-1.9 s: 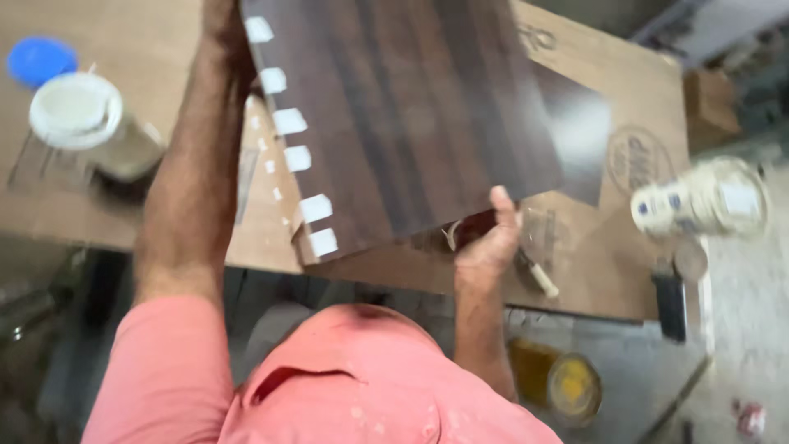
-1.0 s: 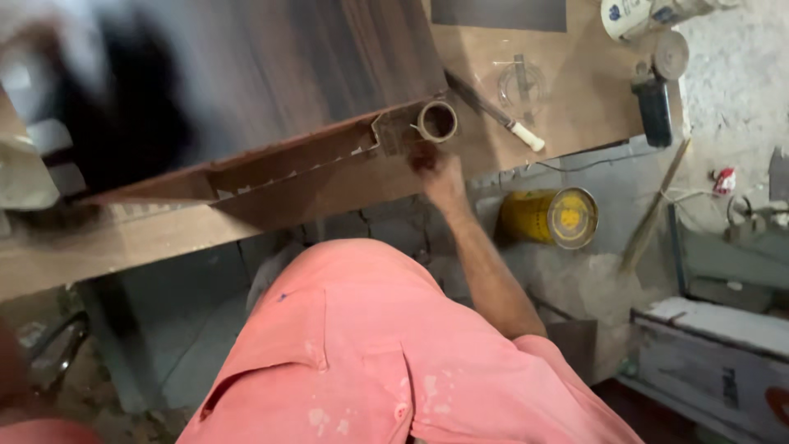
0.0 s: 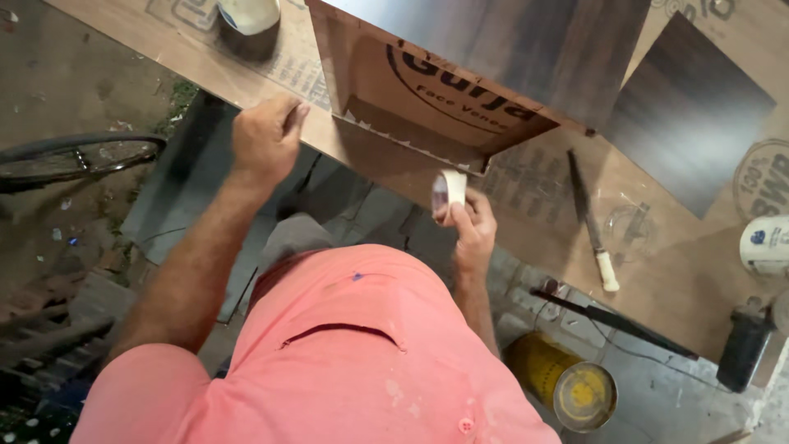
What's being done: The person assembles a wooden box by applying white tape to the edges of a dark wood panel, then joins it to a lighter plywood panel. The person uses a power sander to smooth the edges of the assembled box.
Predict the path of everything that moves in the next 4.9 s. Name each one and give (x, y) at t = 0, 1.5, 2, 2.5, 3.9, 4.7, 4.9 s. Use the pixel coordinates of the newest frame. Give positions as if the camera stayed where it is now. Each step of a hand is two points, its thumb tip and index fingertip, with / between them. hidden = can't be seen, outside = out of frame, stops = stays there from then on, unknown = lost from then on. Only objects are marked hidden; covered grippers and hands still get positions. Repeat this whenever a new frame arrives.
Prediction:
roll of white masking tape: (449, 196) (269, 40) (267, 48) (243, 63) (331, 69) (340, 132) (363, 141)
right hand: (456, 204)/(455, 190) (327, 39)/(326, 44) (334, 44)/(329, 47) (302, 53)/(291, 52) (364, 53)/(353, 61) (348, 95)/(341, 96) (378, 127)/(368, 127)

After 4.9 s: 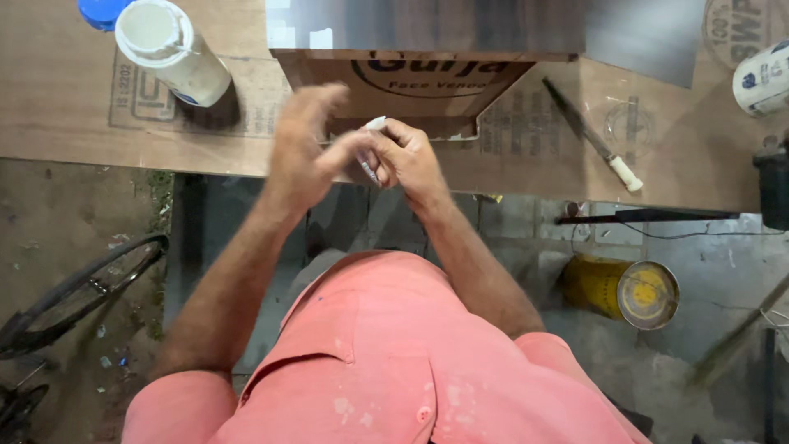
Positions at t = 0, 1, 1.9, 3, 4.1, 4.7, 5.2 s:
roll of white masking tape: (374, 152) (361, 106) (358, 174) (397, 106) (439, 144) (438, 112) (429, 111)
right hand: (372, 134)/(362, 138) (374, 86)/(359, 91) (355, 143)/(348, 139) (401, 87)/(392, 88) (446, 128)/(435, 130) (449, 68)/(434, 90) (430, 81)/(423, 101)

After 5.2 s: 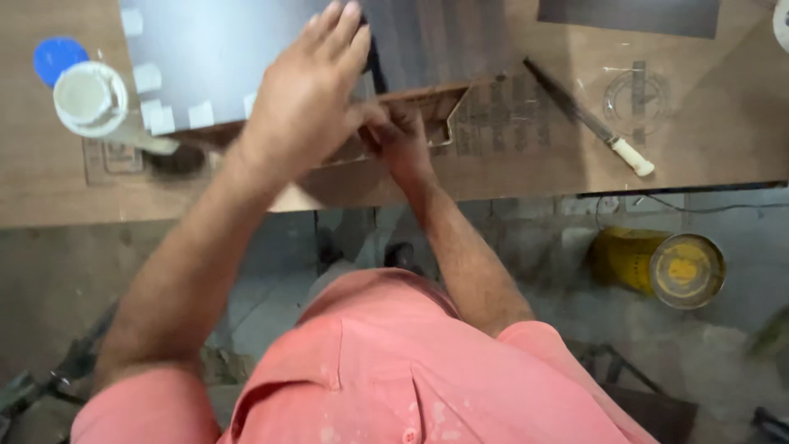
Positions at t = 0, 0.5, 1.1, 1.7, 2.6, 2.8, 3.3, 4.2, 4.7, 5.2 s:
roll of white masking tape: (374, 136) (378, 183) (400, 145) (401, 132) (434, 161) (429, 136) (420, 132) (469, 160) (454, 124) (439, 156)
left hand: (360, 78)/(361, 25) (360, 105)/(358, 46) (410, 57)/(401, 63) (407, 96)/(396, 20) (446, 106)/(442, 110) (448, 60)/(440, 47) (434, 102)/(428, 31) (472, 116)/(469, 119) (470, 65)/outside (461, 78)/(460, 32)
right hand: (367, 104)/(365, 125) (378, 149)/(367, 155) (408, 106)/(397, 123) (399, 90)/(385, 112) (436, 128)/(423, 132) (436, 105)/(423, 117) (421, 103)/(410, 113) (470, 132)/(455, 132) (465, 100)/(443, 105) (453, 102)/(440, 92)

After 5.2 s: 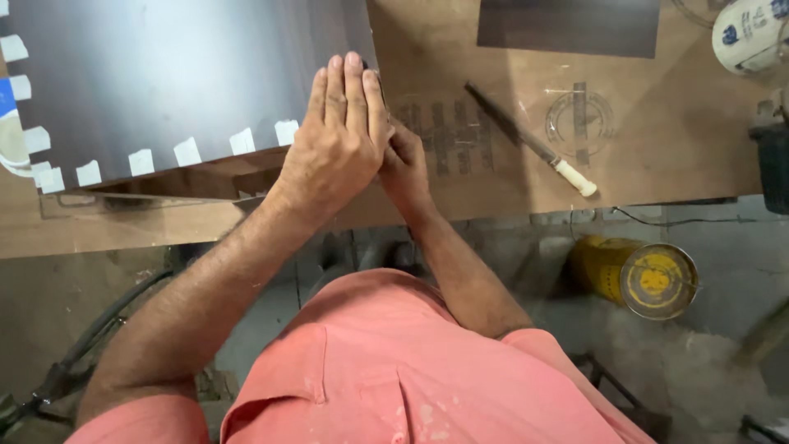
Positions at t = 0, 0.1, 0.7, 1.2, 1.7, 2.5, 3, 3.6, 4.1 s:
wooden box with dark laminate top: (197, 74) (197, 74) (197, 74) (165, 10) (204, 11) (323, 24) (220, 63) (174, 118) (174, 118)
roll of white masking tape: (371, 187) (371, 191) (494, 169) outside outside outside (503, 19) (419, 238) (214, 221)
left hand: (370, 118)/(362, 76) (369, 112)/(361, 74) (324, 189)/(320, 167) (269, 183)/(289, 154) (274, 134)/(307, 144) unknown
right hand: (379, 135)/(367, 125) (369, 145)/(357, 146) (512, 140)/(502, 137) outside outside outside (484, 19)/(488, 4) (433, 211)/(426, 209) (212, 197)/(208, 199)

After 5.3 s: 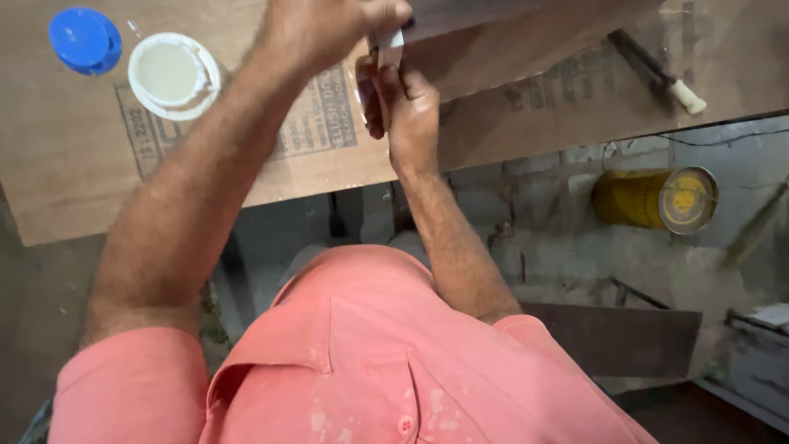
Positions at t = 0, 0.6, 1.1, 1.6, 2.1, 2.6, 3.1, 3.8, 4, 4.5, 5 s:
roll of white masking tape: (372, 96) (304, 198) (429, 146) (426, 99) (415, 105) (408, 165) (480, 132) (456, 94) (453, 94) (442, 140) (509, 92)
left hand: (399, 18)/(383, 9) (397, 64)/outside (441, 128)/(431, 97) outside (423, 44)/outside (417, 64)/outside (484, 74)/(476, 80) outside (470, 29)/outside (478, 54)/outside (524, 19)/(517, 27)
right hand: (392, 67)/(366, 75) (308, 145)/(299, 146) (436, 119)/(415, 129) (431, 43)/(419, 61) (424, 53)/(407, 69) (399, 135)/(392, 147) (482, 94)/(464, 96) (467, 37)/(444, 62) (462, 40)/(445, 56) (436, 105)/(429, 117) (534, 44)/(510, 41)

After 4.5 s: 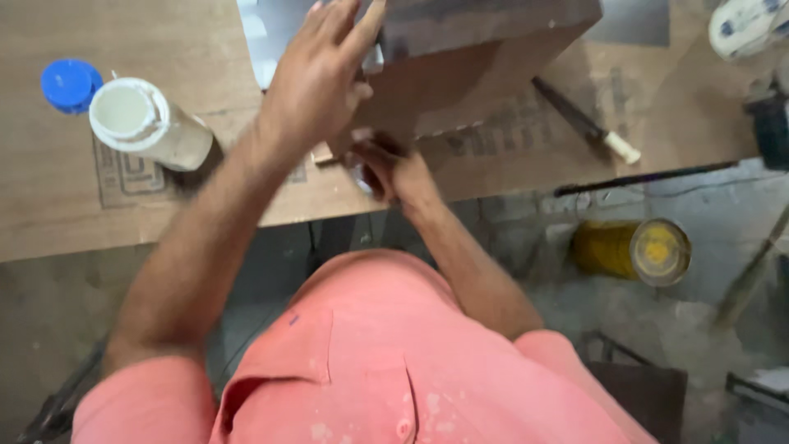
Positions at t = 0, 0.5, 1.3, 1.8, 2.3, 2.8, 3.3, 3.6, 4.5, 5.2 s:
roll of white masking tape: (367, 175) (413, 133) (412, 112) (369, 182) (445, 158) (455, 104) (443, 116) (400, 219) (489, 98) (480, 113)
left hand: (374, 100)/(379, 17) (413, 73)/(408, 80) (431, 51)/(420, 2) (427, 50)/outside (460, 126)/(454, 88) (457, 33)/(455, 8) (454, 64)/(445, 2) (461, 63)/outside (508, 29)/(499, 29) (488, 64)/outside
right hand: (359, 144)/(356, 155) (428, 94)/(409, 91) (418, 64)/(408, 59) (385, 106)/(375, 118) (457, 127)/(444, 135) (461, 57)/(454, 70) (445, 71)/(440, 87) (417, 116)/(397, 133) (502, 48)/(489, 59) (488, 72)/(468, 93)

